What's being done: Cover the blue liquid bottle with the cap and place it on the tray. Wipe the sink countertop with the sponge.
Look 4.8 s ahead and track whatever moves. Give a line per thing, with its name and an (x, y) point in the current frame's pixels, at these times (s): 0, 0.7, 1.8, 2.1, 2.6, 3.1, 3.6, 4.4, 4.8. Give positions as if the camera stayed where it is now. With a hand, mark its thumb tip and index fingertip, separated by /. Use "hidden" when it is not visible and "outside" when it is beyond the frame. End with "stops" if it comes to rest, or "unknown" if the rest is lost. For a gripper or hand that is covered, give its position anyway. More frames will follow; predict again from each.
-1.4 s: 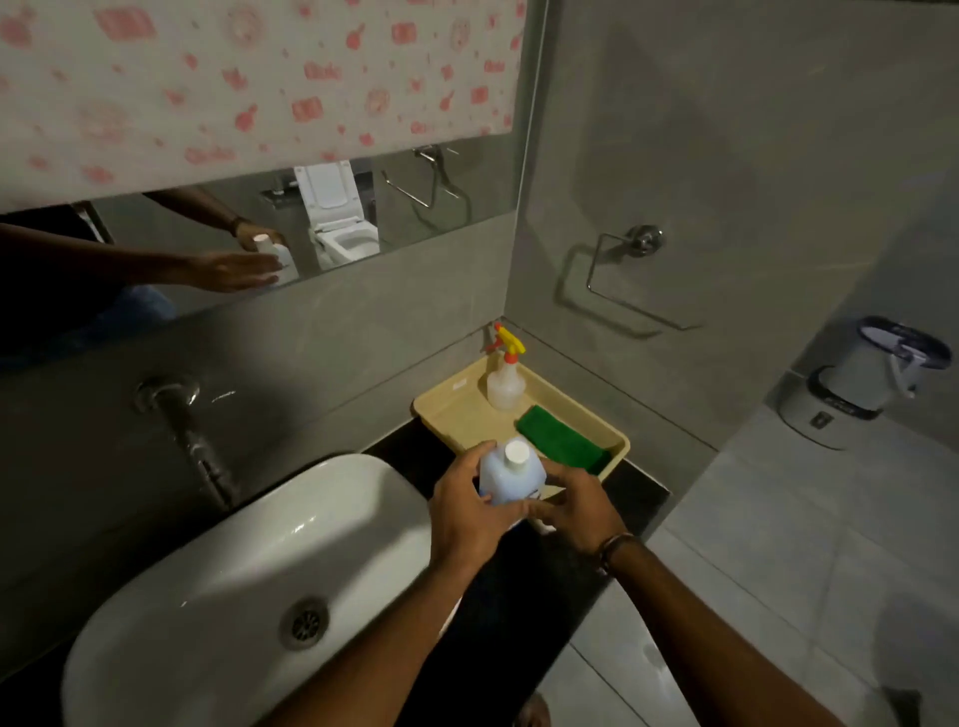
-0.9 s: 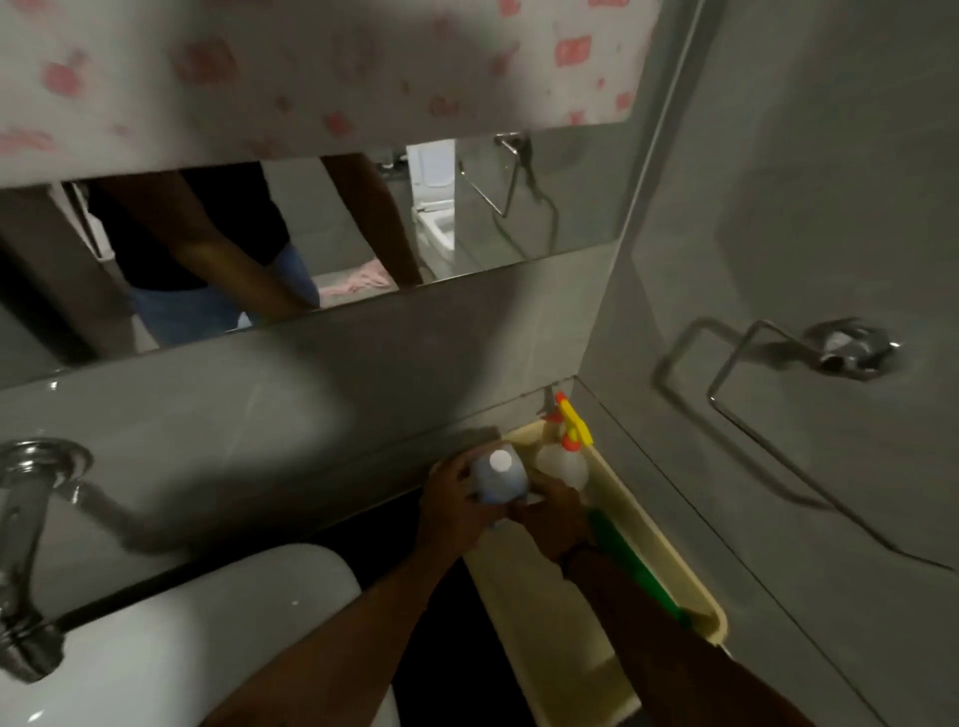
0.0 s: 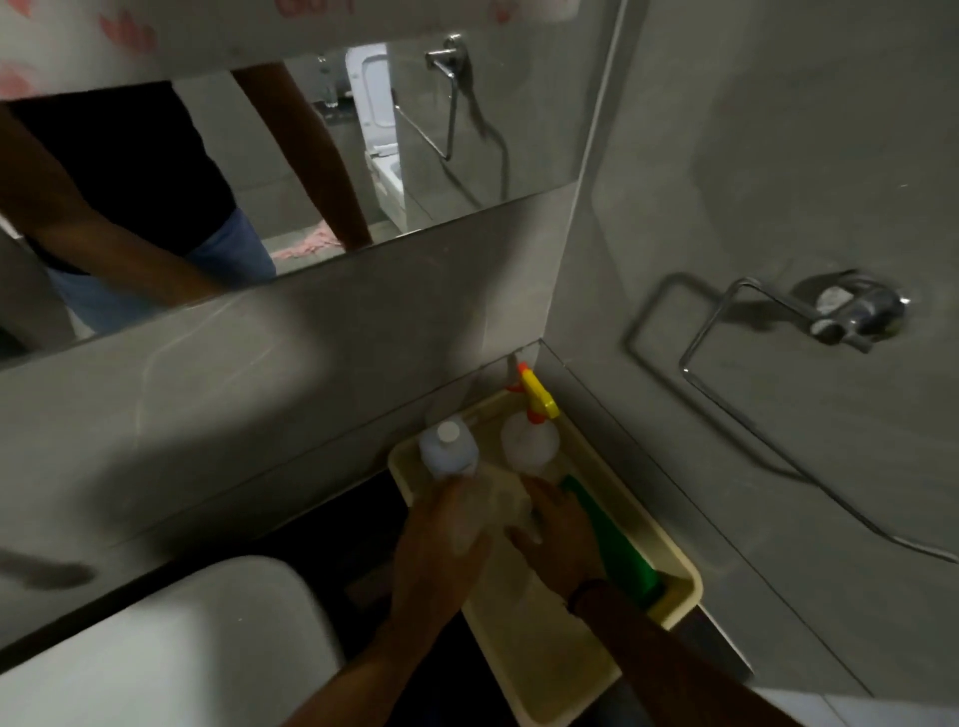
green sponge: (613, 546) (597, 541) outside outside outside outside outside outside outside
left hand: (498, 533)/(471, 475) (543, 590)/(512, 536) outside outside outside outside outside outside outside
right hand: (501, 526)/(522, 475) (563, 547)/(562, 497) outside outside outside outside outside outside outside

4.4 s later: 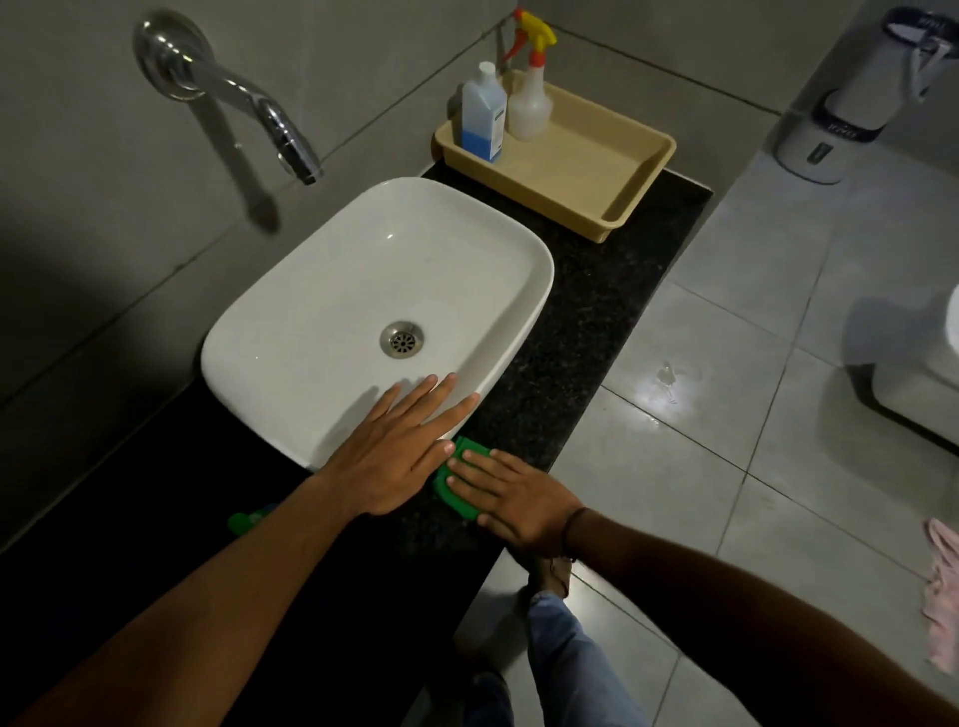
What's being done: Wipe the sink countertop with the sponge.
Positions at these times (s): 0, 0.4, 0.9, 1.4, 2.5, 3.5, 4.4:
green sponge: (466, 480) (439, 520) (445, 556) (449, 536) (570, 312) (564, 261) (588, 152)
left hand: (447, 438)/(471, 392) (442, 436)/(468, 393) (441, 435)/(467, 393) (454, 429)/(477, 384) (553, 339)/(550, 282) (584, 259)/(572, 207) (578, 172)/(544, 159)
right hand: (479, 512)/(453, 472) (456, 557)/(428, 516) (470, 589)/(434, 551) (470, 572)/(439, 534) (567, 336)/(558, 300) (571, 283)/(557, 249) (572, 159)/(568, 132)

